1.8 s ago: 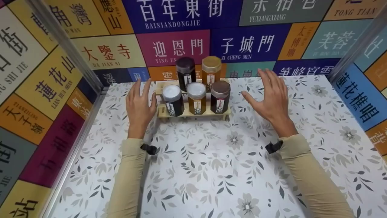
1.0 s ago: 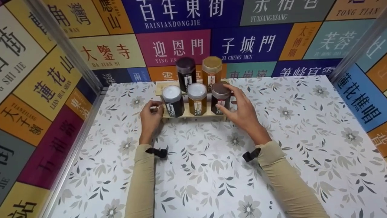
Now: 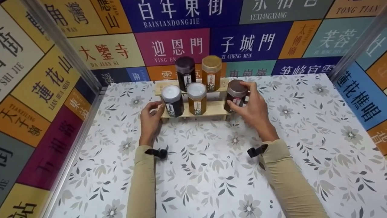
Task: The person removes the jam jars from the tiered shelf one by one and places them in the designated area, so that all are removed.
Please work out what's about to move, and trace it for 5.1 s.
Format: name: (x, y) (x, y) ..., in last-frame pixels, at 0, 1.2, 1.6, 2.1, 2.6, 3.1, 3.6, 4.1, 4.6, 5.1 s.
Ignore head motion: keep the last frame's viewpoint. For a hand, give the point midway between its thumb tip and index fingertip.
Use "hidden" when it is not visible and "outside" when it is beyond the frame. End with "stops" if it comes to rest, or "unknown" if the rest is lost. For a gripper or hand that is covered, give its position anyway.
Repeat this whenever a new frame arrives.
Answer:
dark red jam jar with brownish lid: (236, 96) (241, 89) stops
amber jam jar with white lid: (197, 99) (197, 99) (197, 99) (196, 99) (201, 100) (219, 103) (241, 101) (257, 101) (261, 92) (260, 89)
right hand: (240, 89) (245, 84) (244, 78) (203, 92) (203, 97) (221, 99) (246, 95) (261, 95) (266, 86) (263, 82)

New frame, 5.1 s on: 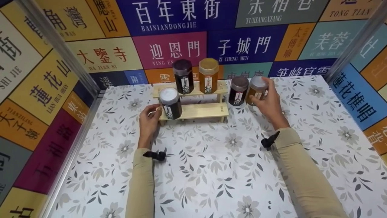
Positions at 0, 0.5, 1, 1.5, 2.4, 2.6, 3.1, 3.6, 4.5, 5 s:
dark jam jar with white lid: (171, 104) (171, 104) (171, 104) (171, 104) (193, 112) (207, 110) (246, 105) (257, 107) (243, 104) (243, 104)
right hand: (260, 83) (237, 89) (188, 103) (174, 103) (195, 106) (209, 103) (248, 97) (260, 98) (246, 98) (238, 83)

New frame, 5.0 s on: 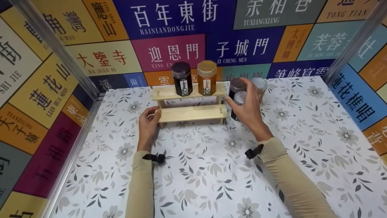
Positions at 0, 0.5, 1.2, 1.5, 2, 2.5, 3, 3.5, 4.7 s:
orange jam jar with yellow lid: (207, 78) (206, 78) (214, 88) (228, 89) (261, 86) (269, 97) (260, 107) stops
right hand: (236, 85) (210, 75) (216, 83) (234, 83) (268, 80) (275, 90) (265, 99) (265, 97) (192, 80)

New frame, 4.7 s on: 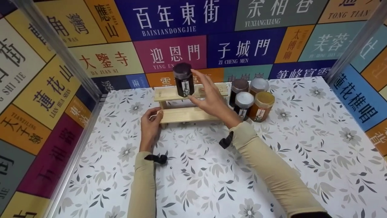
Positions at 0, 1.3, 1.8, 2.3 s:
dark jam jar with purple lid: (184, 80) (200, 87) (234, 94) (282, 89)
right hand: (194, 81) (204, 85) (245, 89) (294, 82)

